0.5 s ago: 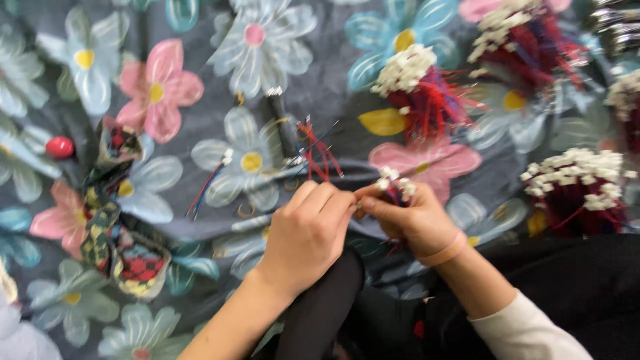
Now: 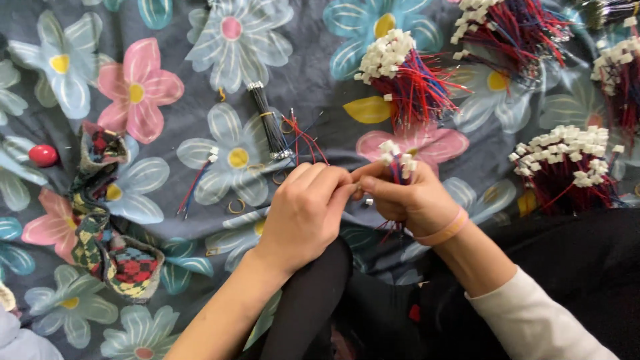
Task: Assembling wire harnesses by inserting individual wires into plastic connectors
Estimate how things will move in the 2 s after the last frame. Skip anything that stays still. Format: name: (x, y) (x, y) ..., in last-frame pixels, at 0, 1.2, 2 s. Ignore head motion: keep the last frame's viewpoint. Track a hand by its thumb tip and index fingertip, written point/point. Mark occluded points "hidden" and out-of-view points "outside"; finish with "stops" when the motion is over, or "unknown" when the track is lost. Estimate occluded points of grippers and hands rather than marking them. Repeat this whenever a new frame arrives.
small bunch of red and blue wires with white connectors: (399, 169) (371, 192) (408, 158)
left hand: (352, 186)/(343, 195) (318, 144)/(316, 146) (316, 131)/(307, 132)
right hand: (363, 180)/(353, 189) (365, 206)/(379, 199) (382, 170)/(384, 163)

